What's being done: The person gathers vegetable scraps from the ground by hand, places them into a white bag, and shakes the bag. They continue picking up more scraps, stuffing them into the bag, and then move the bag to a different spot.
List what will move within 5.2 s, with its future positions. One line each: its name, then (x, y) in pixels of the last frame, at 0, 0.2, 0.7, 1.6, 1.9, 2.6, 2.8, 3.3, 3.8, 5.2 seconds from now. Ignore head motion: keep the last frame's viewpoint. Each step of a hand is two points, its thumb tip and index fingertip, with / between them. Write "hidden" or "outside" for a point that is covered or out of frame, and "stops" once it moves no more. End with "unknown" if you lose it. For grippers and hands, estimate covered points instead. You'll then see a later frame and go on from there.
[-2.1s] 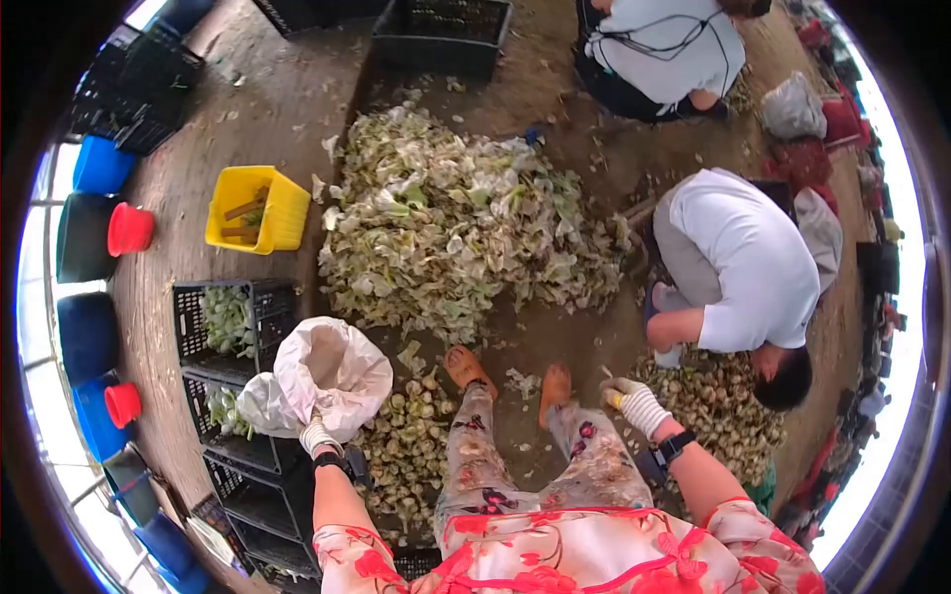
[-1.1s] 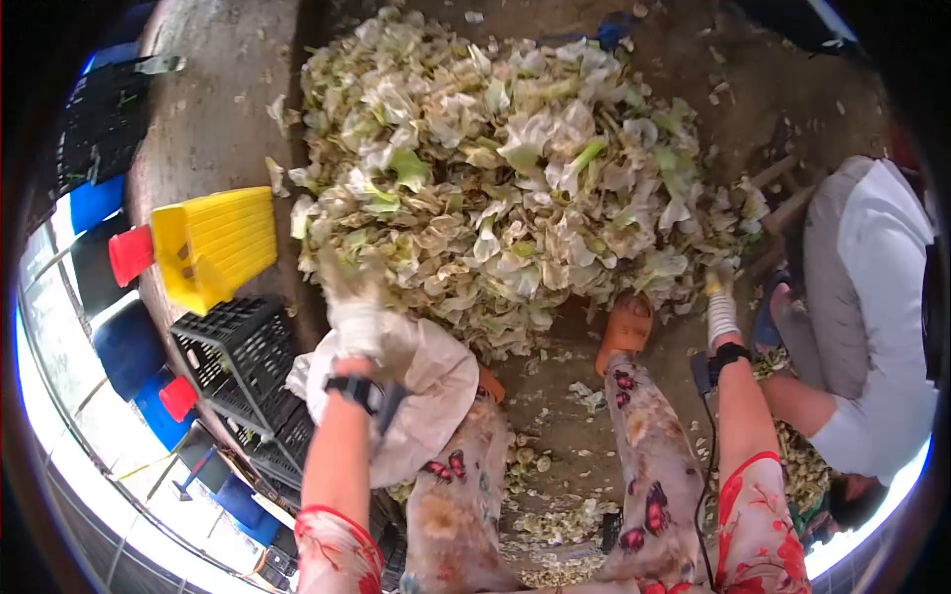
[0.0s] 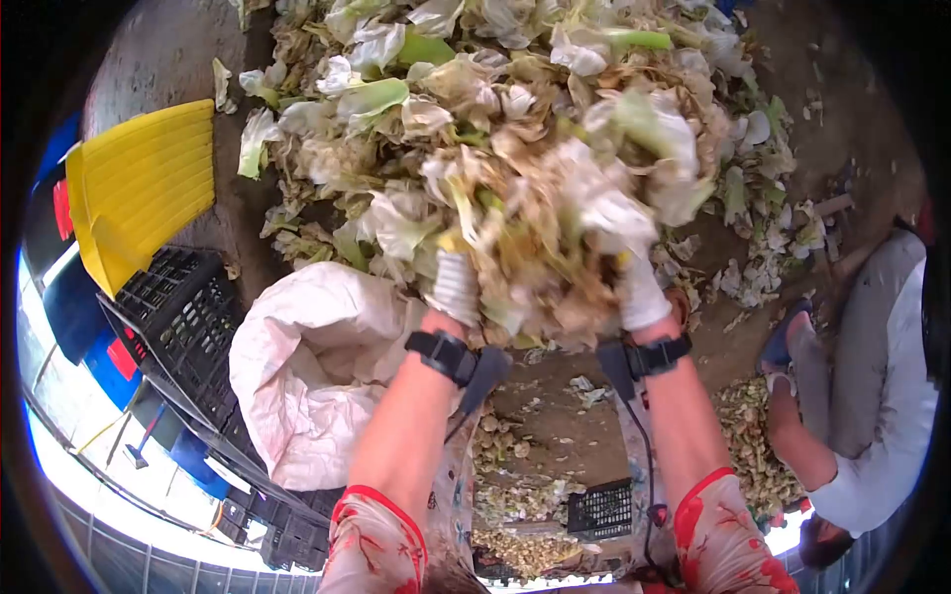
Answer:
white woven bag: (319, 371) (319, 371) (319, 371) (266, 447) (237, 458) (326, 374) (297, 376) (347, 359) (347, 359) (284, 395)
bunch of vegetable scraps: (550, 223) (603, 257) (393, 352) (422, 377) (369, 365) (386, 328) (387, 330) (407, 355) (407, 355) hidden
bunch of vegetable scraps: hidden hidden hidden hidden hidden hidden hidden (464, 92) (505, 67) (318, 376)
left hand: (476, 218)/(500, 213) (506, 357)/(536, 317) (322, 429)/(338, 413) (326, 481)/(346, 460) (278, 494)/(306, 463) (334, 432)/(333, 420) (326, 453)/(319, 440) (224, 376)/(197, 358) (383, 96)/(394, 93) (300, 454)/(297, 440)
right hand: (603, 234)/(586, 226) (670, 394)/(665, 341) (378, 428)/(393, 380) (357, 464)/(353, 448) (292, 457)/(285, 431) (299, 352)/(313, 329) (332, 422)/(330, 407) (701, 144)/(698, 137) (593, 54)/(597, 45) (333, 469)/(319, 448)

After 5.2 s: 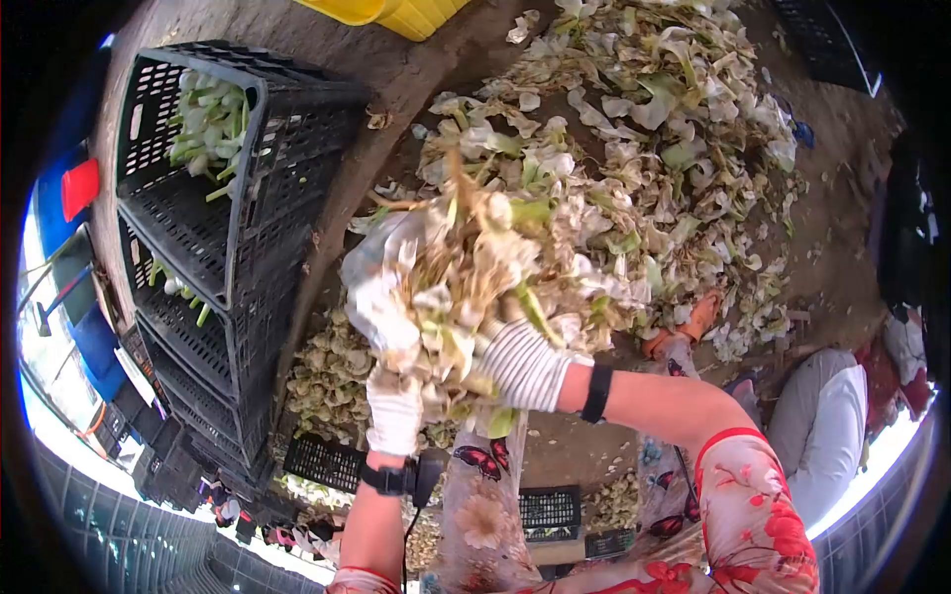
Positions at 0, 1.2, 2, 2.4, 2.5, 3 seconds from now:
white woven bag: (389, 290) (367, 371) (363, 308) stops
bunch of vegetable scraps: (475, 282) (383, 357) (389, 283) stops
bunch of vegetable scraps: hidden hidden (651, 265) (646, 256) (630, 238) (531, 133)
left hand: (409, 369)/(408, 350) (254, 453)/(258, 427) (585, 344)/(587, 313) (561, 266)/(568, 274) (582, 254)/(593, 259) (502, 187)/(520, 185)
right hand: (482, 392)/(468, 364) (636, 330)/(636, 325) (759, 303)/(749, 305) (702, 259)/(709, 258) (656, 255)/(659, 256) (596, 136)/(595, 115)

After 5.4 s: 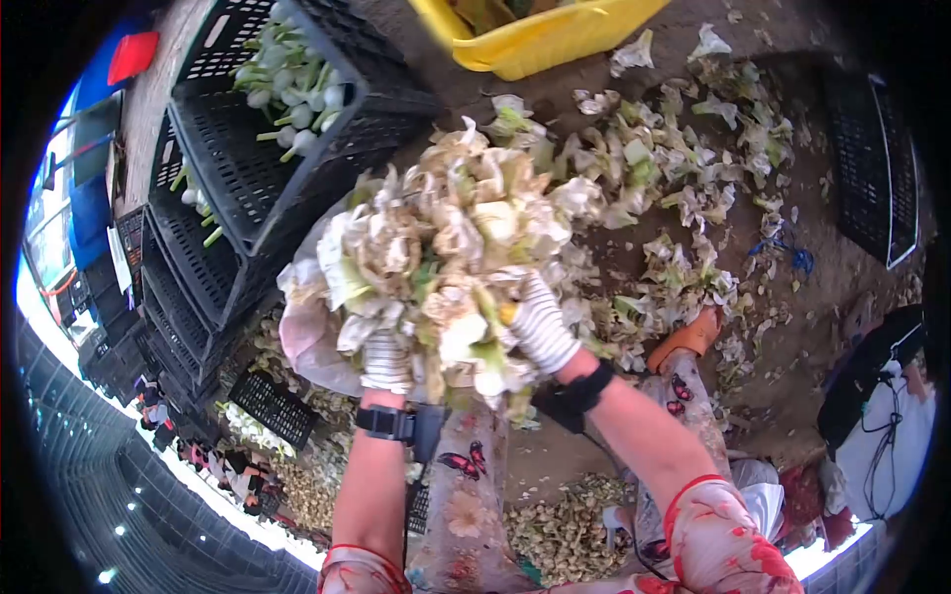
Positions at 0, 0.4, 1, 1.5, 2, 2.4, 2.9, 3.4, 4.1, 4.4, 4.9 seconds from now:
white woven bag: (327, 319) (327, 319) (345, 310) (513, 315) (510, 266) (501, 267) (494, 280) (463, 350) (329, 354) (331, 361) (314, 361)
bunch of vegetable scraps: (443, 260) (381, 271) (395, 294) (669, 409) (567, 351) (498, 377) (541, 354) (506, 433) (338, 380) (361, 392) hidden
left hand: (408, 316)/(409, 302) (353, 317)/(362, 310) (330, 311)/(341, 293) (572, 463)/(577, 434) (445, 386)/(449, 367) (389, 349)/(398, 330) (396, 351)/(394, 336) (289, 463)/(285, 443) (209, 431)/(205, 421) (244, 449)/(219, 445) (547, 372)/(544, 377)
right hand: (487, 296)/(500, 260) (448, 284)/(467, 237) (434, 345)/(452, 278) (654, 473)/(672, 422) (522, 405)/(506, 367) (494, 416)/(490, 386) (614, 379)/(616, 368) (608, 465)/(616, 452) (434, 503)/(435, 478) (684, 422)/(688, 403) (708, 414)/(718, 407)

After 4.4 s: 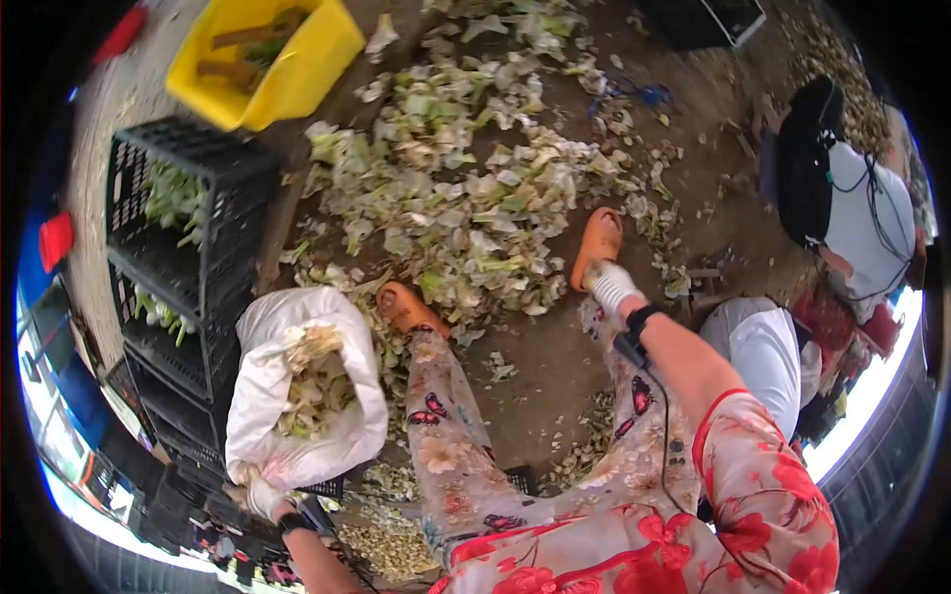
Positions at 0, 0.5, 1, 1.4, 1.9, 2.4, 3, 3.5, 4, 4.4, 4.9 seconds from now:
bunch of vegetable scraps: hidden hidden hidden hidden hidden hidden (381, 190) (418, 167) (416, 161) (383, 187) (412, 221)
left hand: (245, 467)/(229, 474) (470, 310)/(476, 317) (476, 214)/(480, 225) (374, 279)/(356, 278) (337, 359)/(332, 341) (336, 364)/(328, 350) (333, 379)/(324, 367) (360, 339)/(349, 332) (384, 210)/(403, 218) (388, 227)/(393, 219) (418, 261)/(416, 260)
right hand: (587, 279)/(587, 263) (669, 282)/(676, 271) (567, 158)/(581, 152) (547, 200)/(556, 184) (462, 285)/(458, 267) (375, 310)/(369, 308) (354, 248)/(347, 236) (384, 171)/(378, 160) (431, 126)/(434, 119) (410, 217)/(409, 203) (546, 169)/(539, 167)

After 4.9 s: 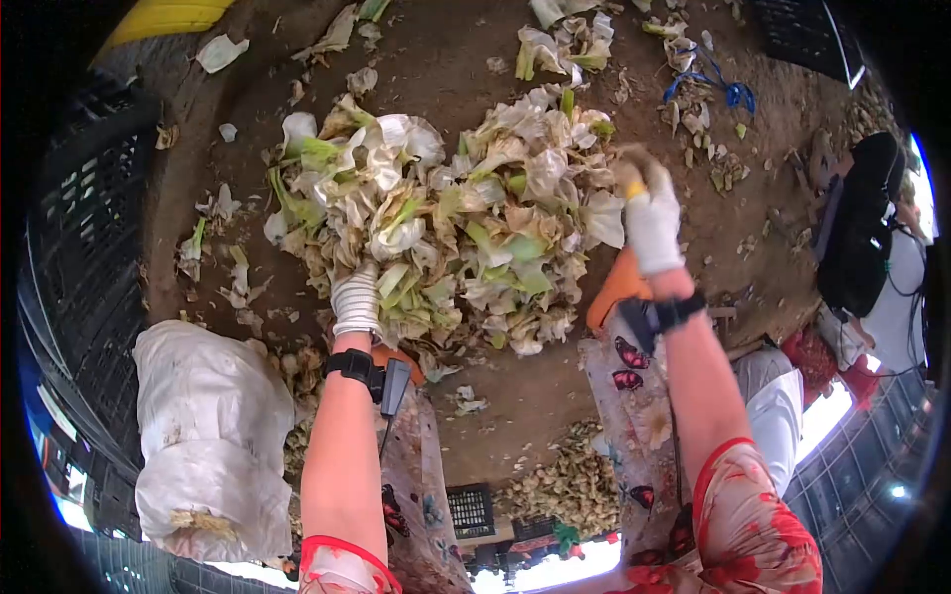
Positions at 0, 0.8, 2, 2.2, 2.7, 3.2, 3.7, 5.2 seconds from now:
bunch of vegetable scraps: (364, 208) (371, 225) (283, 207) (310, 186) (321, 178) (315, 192) (111, 179) (304, 200)
white garlic bulb: hidden hidden hidden hidden outside outside (564, 347) hidden
left hand: (368, 271)/(366, 267) (335, 286)/(325, 286) (288, 264)/(290, 262) (303, 248)/(307, 253) (287, 241)/(297, 235) (291, 249)/(303, 245) (135, 418)/(231, 345) (213, 270)/(256, 253)
right hand: (621, 167)/(606, 158) (504, 303)/(501, 298) outside outside outside unknown

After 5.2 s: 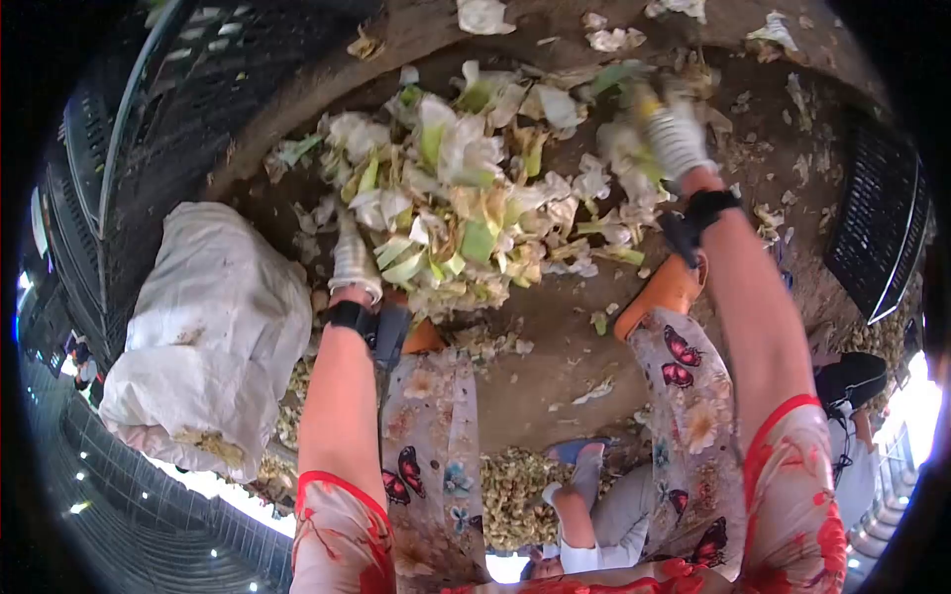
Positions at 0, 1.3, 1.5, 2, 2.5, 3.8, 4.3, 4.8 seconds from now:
white woven bag: (208, 342) (208, 342) (208, 342) (208, 342) (250, 308) (233, 308) (229, 315) (229, 315)
bunch of vegetable scraps: (453, 193) (157, 544) (164, 460) (214, 358) (198, 338) (163, 354) (159, 372) (159, 372)
small handful of vegetable scraps: hidden (430, 178) (430, 178) (430, 178) (410, 171) (627, 222) (651, 201) (632, 220)
left hand: (337, 207)/(379, 209) (200, 571)/(189, 559) (185, 498)/(179, 471) (230, 381)/(214, 373) (235, 353)/(235, 344) (228, 366)/(222, 356) (201, 435)/(176, 425) (543, 220)/(531, 233)
right hand: (640, 98)/(662, 88) (186, 574)/(156, 541) (185, 492)/(160, 458) (160, 467)/(149, 433) (405, 183)/(403, 156) (608, 264)/(603, 233) (571, 175)/(574, 135) (709, 186)/(708, 174)

